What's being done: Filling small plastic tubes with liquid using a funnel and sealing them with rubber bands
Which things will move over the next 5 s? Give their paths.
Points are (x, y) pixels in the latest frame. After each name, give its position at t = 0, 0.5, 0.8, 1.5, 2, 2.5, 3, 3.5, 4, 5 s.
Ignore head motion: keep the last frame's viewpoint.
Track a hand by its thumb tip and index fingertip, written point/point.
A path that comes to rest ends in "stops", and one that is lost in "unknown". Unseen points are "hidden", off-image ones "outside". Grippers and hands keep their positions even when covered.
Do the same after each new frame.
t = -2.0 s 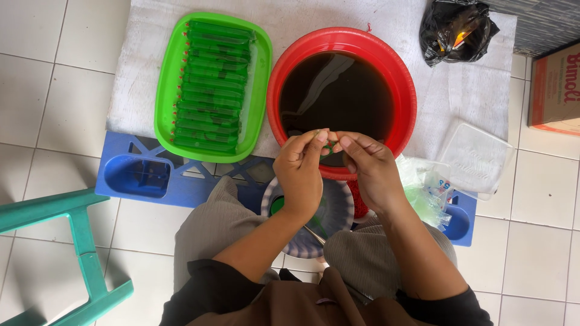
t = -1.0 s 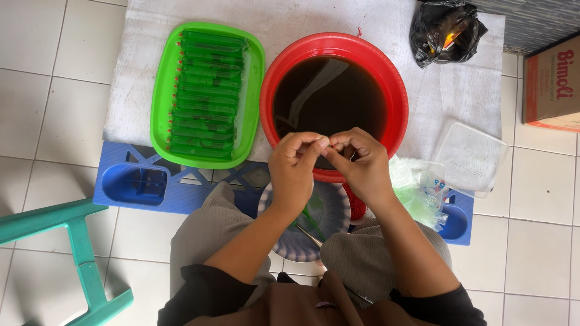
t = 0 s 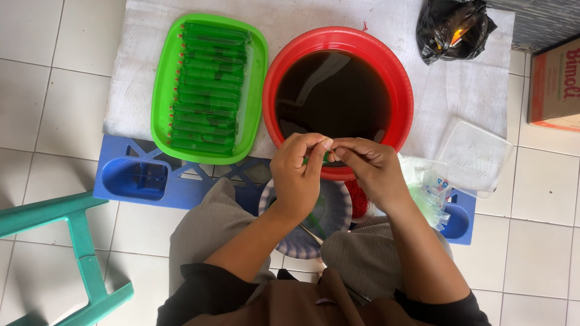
filled green plastic tube: (324, 157) (340, 147) (343, 144) (338, 156) (338, 149) (331, 154) (325, 152) (329, 147) (342, 149) (329, 160)
small red rubber band: (330, 150) (342, 148) (346, 147) (351, 147) (349, 148) (338, 149) (333, 145) (342, 141) (356, 140) (321, 114)
left hand: (329, 136)/(327, 140) (340, 141)/(336, 143) (345, 143)/(341, 142) (351, 143)/(347, 142) (345, 147)/(344, 145) (333, 148)/(330, 153) (330, 143)/(328, 147) (341, 142)/(338, 141) (356, 152)/(360, 123) (328, 124)/(323, 109)
right hand: (336, 150)/(328, 143) (342, 150)/(340, 150) (351, 149)/(347, 147) (355, 147)/(354, 150) (354, 146)/(359, 150) (343, 148)/(348, 154) (335, 146)/(341, 153) (344, 142)/(349, 146) (355, 143)/(363, 142) (341, 152)/(347, 131)

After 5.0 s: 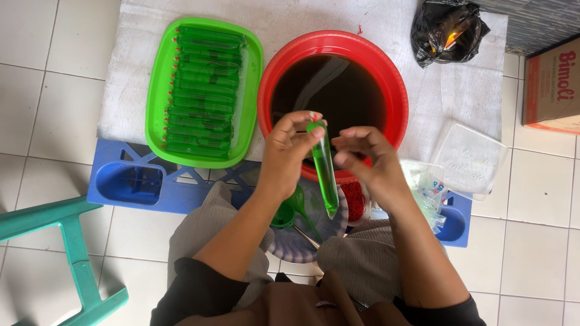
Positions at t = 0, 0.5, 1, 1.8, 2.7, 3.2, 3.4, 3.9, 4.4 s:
filled green plastic tube: (324, 165) (313, 139) (208, 78) (210, 65) hidden hidden hidden hidden hidden
small red rubber band: (314, 119) (292, 88) (172, 62) (177, 61) hidden hidden hidden hidden hidden
clear plastic tube sleeve: hidden hidden hidden hidden hidden hidden hidden (446, 205) (365, 191)
left hand: (322, 128)/(318, 113) (315, 134)/(315, 128) (204, 68)/(195, 81) (247, 69)/(209, 51) (329, 104)/(312, 68) (331, 183)/(321, 161) (341, 182)/(331, 162) (339, 177)/(329, 158) (354, 198)/(355, 188)
right hand: (336, 157)/(342, 135) (316, 162)/(323, 142) (352, 141)/(354, 130) (348, 143)/(350, 136) (490, 151)/(492, 143) (418, 208)/(429, 217) (394, 233)/(408, 237) (442, 194)/(442, 194) (369, 203)/(373, 197)

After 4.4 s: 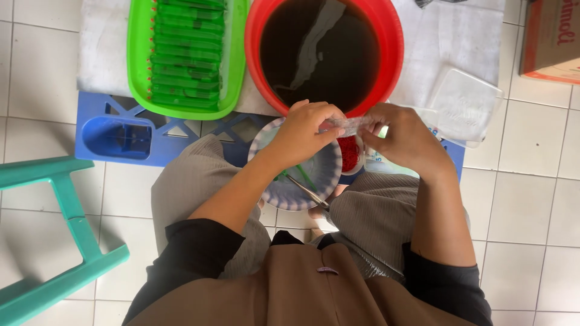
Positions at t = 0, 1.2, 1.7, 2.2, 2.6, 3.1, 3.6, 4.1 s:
clear plastic tube sleeve: (353, 125) (312, 83) (322, 83) (297, 91) (302, 97) (295, 93) (291, 75) (274, 60)
green plastic funnel: (278, 173) (372, 69) (372, 56) (348, 71) (318, 47) (304, 29) (293, 24) (289, 21)
green plastic ladle: (301, 170) (301, 170) (301, 170) (301, 170) (301, 170) (295, 156) (317, 80) (297, 98)
left hand: (343, 133)/(344, 123) (311, 92)/(303, 87) (322, 96)/(315, 92) (338, 99)/(330, 79) (315, 76)/(312, 69) (308, 62)/(305, 56) (298, 58)/(294, 52) (291, 52)/(288, 41)
right hand: (357, 136)/(361, 130) (389, 87)/(396, 81) (387, 81)/(393, 76) (355, 92)/(354, 84) (340, 97)/(338, 97) (317, 177)/(318, 181) (361, 108)/(356, 104) (310, 109)/(315, 103)

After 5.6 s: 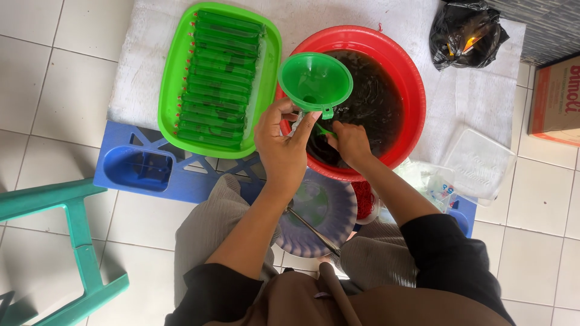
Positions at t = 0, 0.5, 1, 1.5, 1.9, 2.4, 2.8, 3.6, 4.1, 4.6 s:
green plastic funnel: (315, 82) (317, 82) (314, 81) (310, 78) (309, 78) (355, 96) (375, 105) (375, 116) (364, 94) (341, 86)
green plastic ladle: (323, 131) (347, 129) (370, 126) (323, 139) (328, 125) (421, 91) (466, 90) (442, 129) (438, 92) (362, 132)
left hand: (317, 111)/(302, 105) (317, 109)/(304, 102) (314, 111)/(300, 103) (312, 110)/(296, 104) (312, 108)/(299, 103) (351, 125)/(341, 117) (364, 130)/(358, 120) (364, 129)/(366, 119) (356, 117)/(351, 108) (337, 112)/(329, 104)
right hand: (326, 134)/(338, 135) (357, 92)/(359, 92) (378, 137)/(387, 133) (341, 142)/(350, 147) (351, 133)/(355, 143) (441, 111)/(440, 126) (487, 113)/(484, 134) (445, 148)/(463, 153) (431, 111)/(448, 106) (364, 142)/(371, 138)

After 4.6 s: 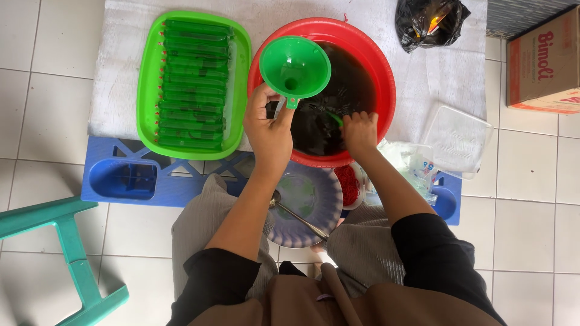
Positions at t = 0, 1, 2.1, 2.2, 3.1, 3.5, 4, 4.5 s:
green plastic funnel: (295, 69) (289, 68) (339, 93) (337, 92) (308, 75) (287, 74) (274, 70) (274, 67)
green plastic ladle: (335, 118) (313, 104) (374, 77) (371, 77) (362, 85) (357, 95) (325, 103) (295, 122)
left hand: (295, 95)/(285, 88) (286, 94)/(278, 91) (334, 113)/(329, 106) (334, 111)/(329, 104) (302, 97)/(298, 90) (280, 94)/(279, 89) (265, 91)/(263, 83) (269, 91)/(264, 83)
right hand: (342, 129)/(349, 124) (336, 110)/(336, 115) (420, 93)/(423, 101) (417, 95)/(423, 102) (373, 99)/(380, 95) (368, 105)/(366, 105) (328, 109)/(335, 107) (311, 121)/(315, 125)

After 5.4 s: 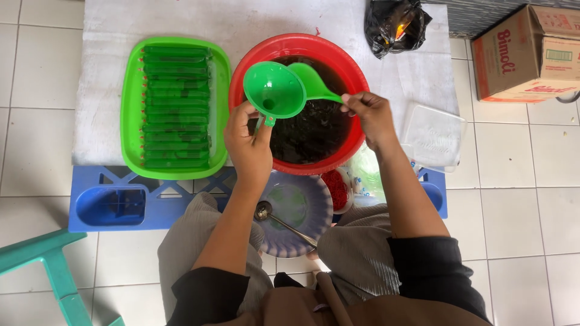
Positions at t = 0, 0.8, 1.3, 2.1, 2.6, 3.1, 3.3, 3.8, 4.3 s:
clear plastic tube sleeve: hidden hidden hidden hidden hidden (270, 131) (281, 133) (290, 138) (288, 138)
green plastic funnel: (275, 91) (305, 102) (303, 107) (288, 92) (274, 89) (271, 86) (285, 93) (298, 99) (297, 99)
green plastic ladle: (315, 86) (344, 80) (327, 93) (321, 118) (296, 148) (334, 85) (349, 72) (344, 76) (352, 72)
left hand: (270, 112)/(264, 106) (300, 120)/(298, 112) (297, 119)/(295, 113) (285, 112)/(280, 105) (273, 109)/(267, 101) (271, 112)/(266, 105) (282, 117)/(277, 122) (293, 120)/(292, 121) (292, 120)/(291, 116)
right hand: (343, 97)/(344, 103) (388, 91)/(390, 98) (368, 104)/(375, 106) (337, 122)/(341, 119) (316, 143)/(318, 143) (369, 95)/(371, 96) (390, 84)/(392, 88) (385, 91)/(393, 91) (379, 97)/(391, 94)

